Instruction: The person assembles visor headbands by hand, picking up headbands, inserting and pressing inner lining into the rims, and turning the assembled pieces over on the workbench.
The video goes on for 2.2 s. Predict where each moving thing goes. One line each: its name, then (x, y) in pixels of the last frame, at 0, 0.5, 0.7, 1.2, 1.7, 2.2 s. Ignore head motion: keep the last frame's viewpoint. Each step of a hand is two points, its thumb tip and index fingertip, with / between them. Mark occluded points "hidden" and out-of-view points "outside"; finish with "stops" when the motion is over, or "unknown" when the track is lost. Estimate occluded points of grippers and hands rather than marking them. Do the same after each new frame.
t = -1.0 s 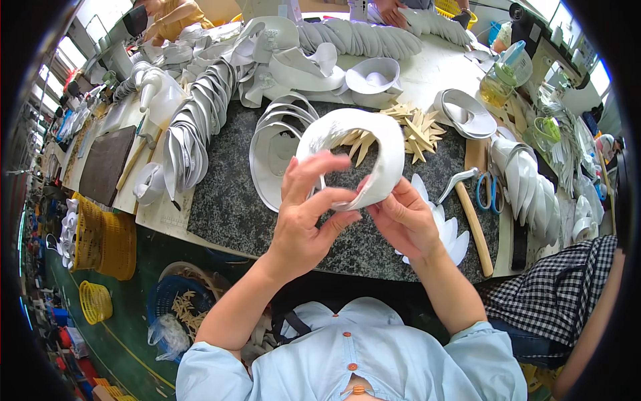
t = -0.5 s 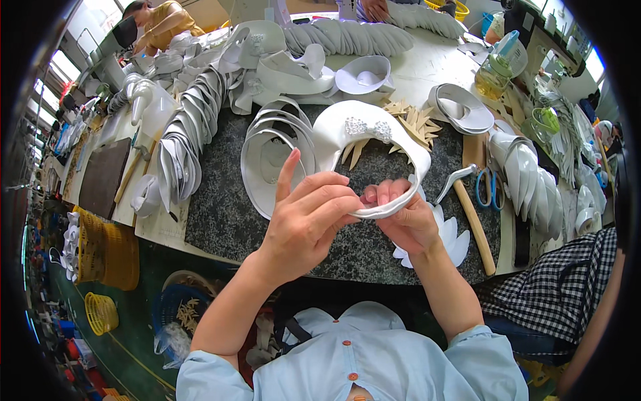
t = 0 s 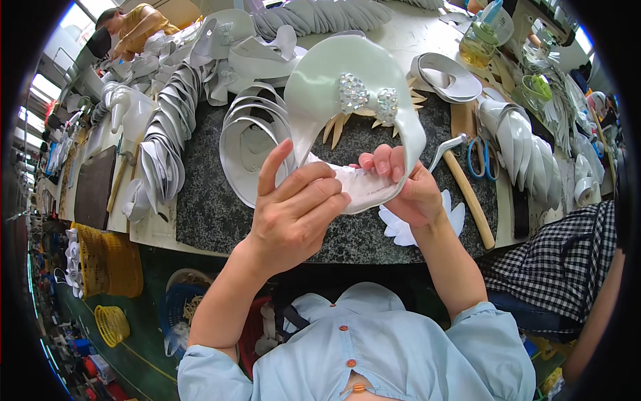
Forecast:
white visor headband with rhinestone bow: (355, 115) (382, 117) (407, 122) (426, 146) (394, 152) (373, 118)
left hand: (331, 204)/(340, 200) (346, 202)/(346, 191) (362, 208)/(324, 135) (363, 195)/(340, 130) (346, 205)/(341, 194) (362, 207)/(349, 196)
right hand: (408, 189)/(392, 173) (404, 200)/(400, 187) (394, 208)/(399, 194) (373, 207)/(373, 193) (360, 208)/(356, 193) (416, 162)/(389, 157)

